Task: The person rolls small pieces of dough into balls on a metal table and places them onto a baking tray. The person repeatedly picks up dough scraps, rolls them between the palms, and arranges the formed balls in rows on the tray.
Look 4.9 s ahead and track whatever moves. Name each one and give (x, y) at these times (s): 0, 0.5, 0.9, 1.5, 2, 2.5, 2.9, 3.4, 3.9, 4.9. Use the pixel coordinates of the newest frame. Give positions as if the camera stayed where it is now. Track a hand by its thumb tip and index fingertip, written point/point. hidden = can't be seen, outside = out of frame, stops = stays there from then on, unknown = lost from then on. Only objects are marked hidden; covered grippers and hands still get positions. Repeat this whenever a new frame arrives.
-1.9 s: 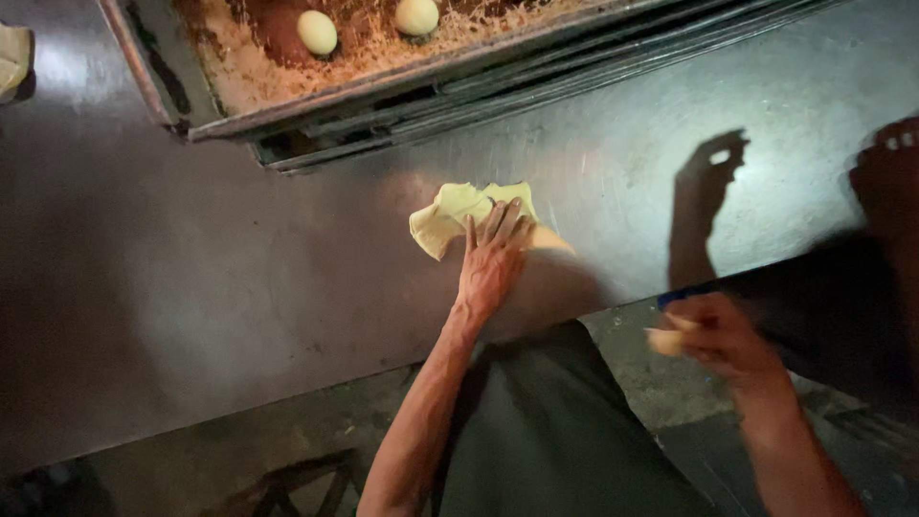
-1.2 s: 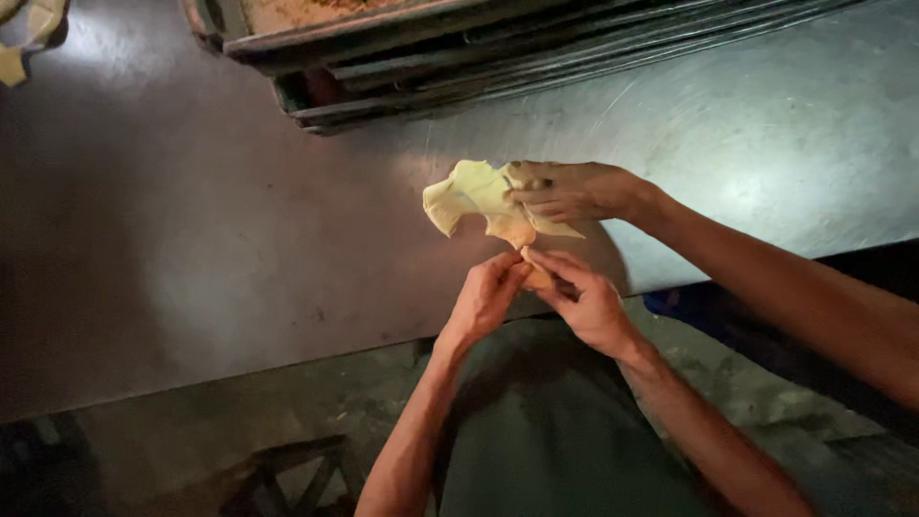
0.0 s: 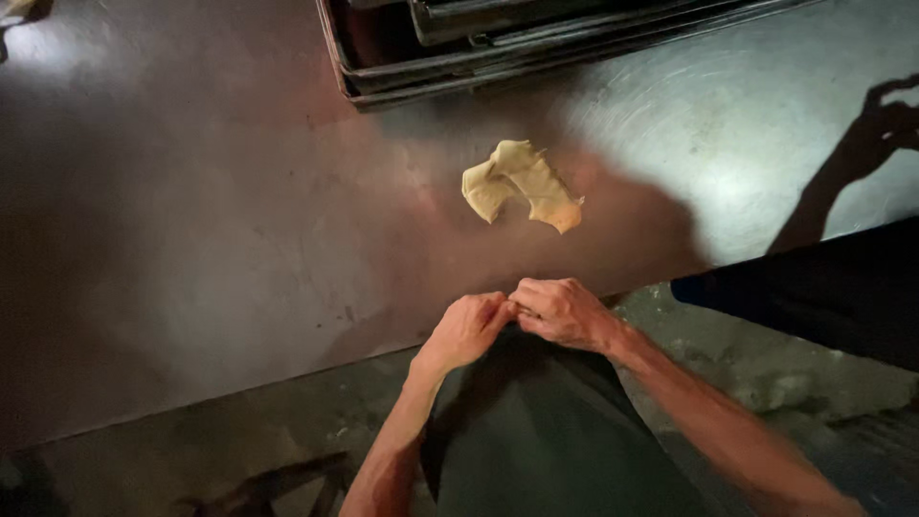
small dough ball: (518, 307) hidden hidden hidden hidden hidden hidden hidden (722, 175) hidden
left hand: (509, 305)/(498, 315) (404, 287)/(397, 260) (407, 259)/(386, 221) (391, 245)/(380, 203) (389, 235)/(382, 190) (393, 236)/(384, 189) (398, 231)/(388, 184) (385, 213)/(359, 186) (345, 227)/(341, 213) outside
right hand: (518, 316)/(523, 305) (609, 260)/(615, 244) (594, 224)/(615, 184) (652, 175)/(650, 155) (649, 182)/(642, 152) (655, 178)/(646, 148) (646, 176)/(630, 151) (644, 151)/(643, 127) (719, 182)/(733, 158) outside

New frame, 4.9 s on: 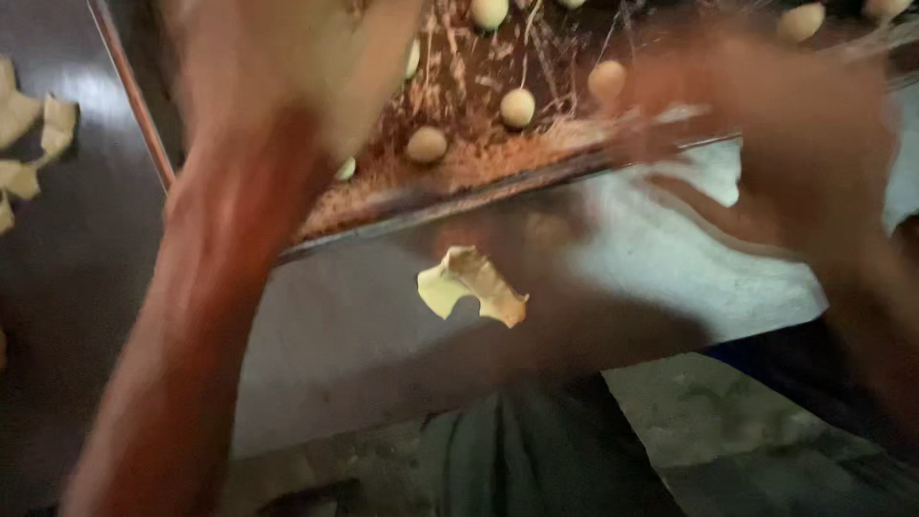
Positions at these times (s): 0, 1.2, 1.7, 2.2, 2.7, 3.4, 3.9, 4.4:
small dough ball: hidden (333, 382) (414, 329) (399, 340) (384, 374) (394, 306) (392, 333) (376, 381)
small dough ball: hidden (442, 292) (439, 292) (434, 340) (414, 350) hidden hidden hidden
left hand: (398, 37)/outside (339, 381)/(344, 366) (420, 342)/(421, 324) (399, 343)/(403, 329) (392, 352)/(398, 344) (424, 302)/(377, 258) (399, 335)/(397, 315) (391, 348)/(408, 359)
right hand: (627, 159)/(620, 140) (469, 256)/(460, 246) (463, 308)/(449, 283) (440, 355)/(439, 343) (402, 364)/(403, 344) (471, 346)/(476, 320) (430, 346)/(427, 317) (396, 369)/(389, 342)

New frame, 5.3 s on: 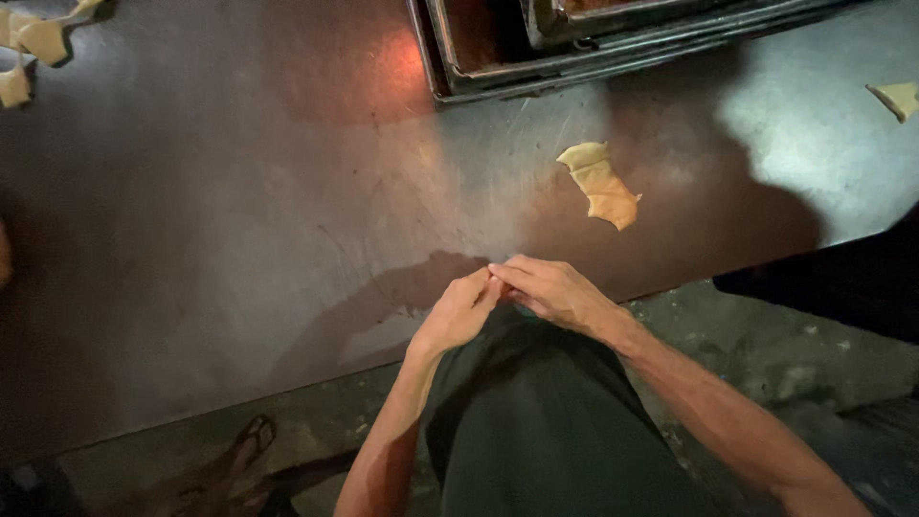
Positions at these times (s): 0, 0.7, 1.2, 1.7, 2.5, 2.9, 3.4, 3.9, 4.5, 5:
small dough ball: hidden (427, 262) (482, 264) (486, 267) (477, 184) (477, 184) (477, 184) hidden hidden hidden
small dough scrap: hidden (539, 250) (531, 192) stops
left hand: (497, 280)/(496, 288) (426, 244)/(444, 248) (484, 261)/(488, 247) (488, 270)/(484, 280) (490, 276)/(475, 238) (486, 288)/(477, 298) (430, 232)/(431, 232) (487, 200)/(494, 170) (496, 259)/(496, 215) (469, 229)/(461, 190)
right hand: (507, 297)/(492, 268) (527, 257)/(516, 249) (499, 271)/(476, 250) (496, 279)/(502, 271) (497, 306)/(473, 267) (499, 304)/(495, 290) (537, 287)/(543, 295) (643, 255)/(648, 241) (647, 208)/(682, 171) (682, 176)/(685, 140)

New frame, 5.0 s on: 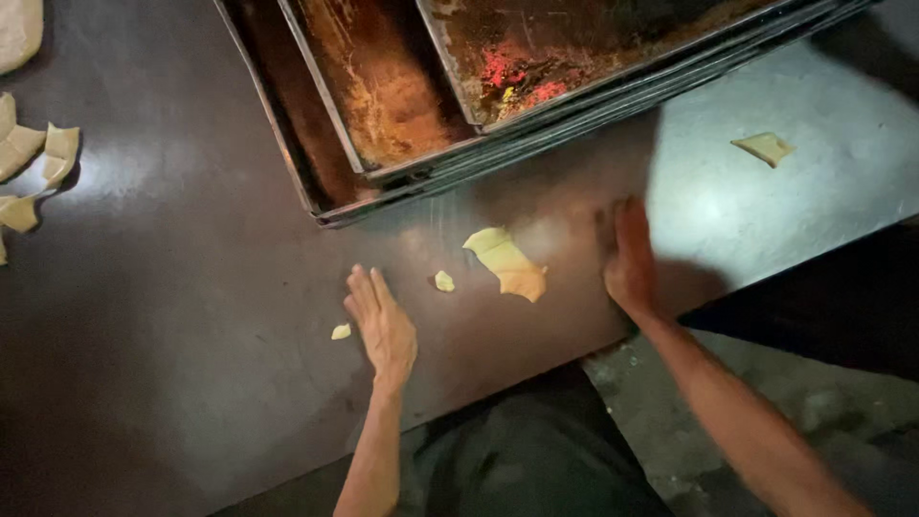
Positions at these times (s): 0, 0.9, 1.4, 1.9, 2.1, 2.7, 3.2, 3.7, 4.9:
small dough ball: hidden hidden hidden hidden hidden (359, 310) (425, 194) (511, 45) (511, 45)
small dough ball: hidden hidden hidden hidden hidden (677, 194) (637, 122) (581, 22) (581, 22)
left hand: (403, 320)/(389, 286) (404, 326)/(389, 284) (408, 326)/(394, 283) (413, 313)/(391, 284) (390, 318)/(366, 296) (372, 310)/(357, 300) (518, 76)/(514, 53) (527, 72)/outside unknown
right hand: (589, 245)/(583, 214) (598, 213)/(585, 183) (596, 227)/(582, 204) (604, 250)/(589, 228) (604, 236)/(599, 214) (675, 215)/(682, 187) (577, 48)/(572, 33) (612, 144)/(590, 120) (591, 207)/(606, 177)

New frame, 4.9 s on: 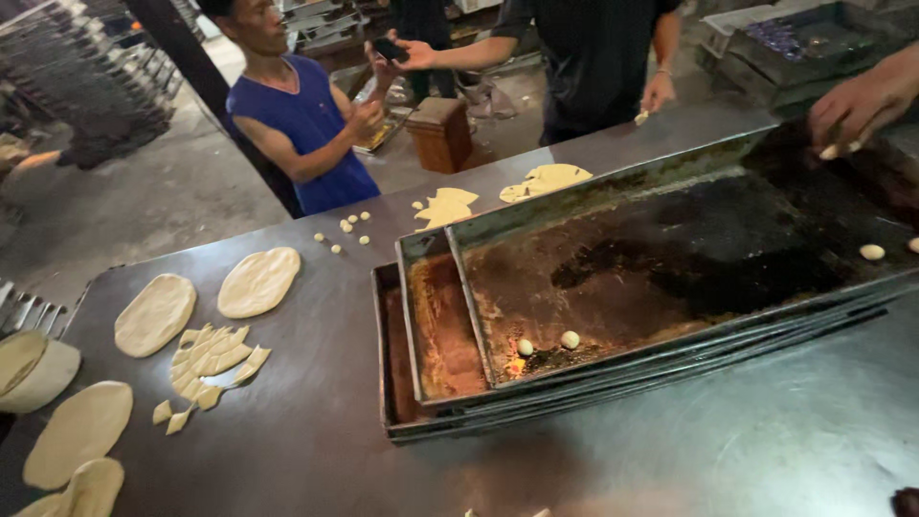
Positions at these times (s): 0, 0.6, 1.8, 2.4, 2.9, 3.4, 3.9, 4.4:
right hand: (625, 481)/(637, 453) outside/(547, 479) outside/(623, 494) (599, 513)/(628, 459) (607, 470)/(643, 426) (612, 452)/(634, 421) (598, 463)/(619, 427) outside

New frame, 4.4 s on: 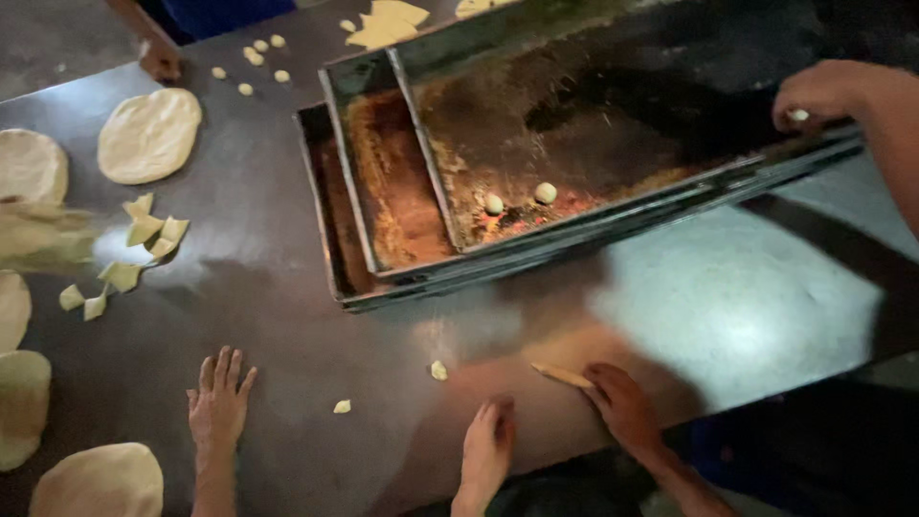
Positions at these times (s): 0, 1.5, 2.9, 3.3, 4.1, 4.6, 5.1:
flat scored dough sheet: (563, 376) (526, 402) (522, 412) (473, 418) (507, 420) (509, 421) (519, 432)
left hand: (510, 419)/(508, 397) (526, 401)/(533, 417) (510, 413)/(511, 424) (463, 408)/(463, 383) (518, 420)/(524, 432) (513, 422)/(518, 435) (515, 434)/(509, 448)
right hand: (586, 388)/(589, 372) (535, 416)/(517, 388) (524, 424)/(535, 422) (557, 374)/(543, 321) (524, 426)/(508, 410) (524, 431)/(506, 409) (530, 440)/(537, 432)

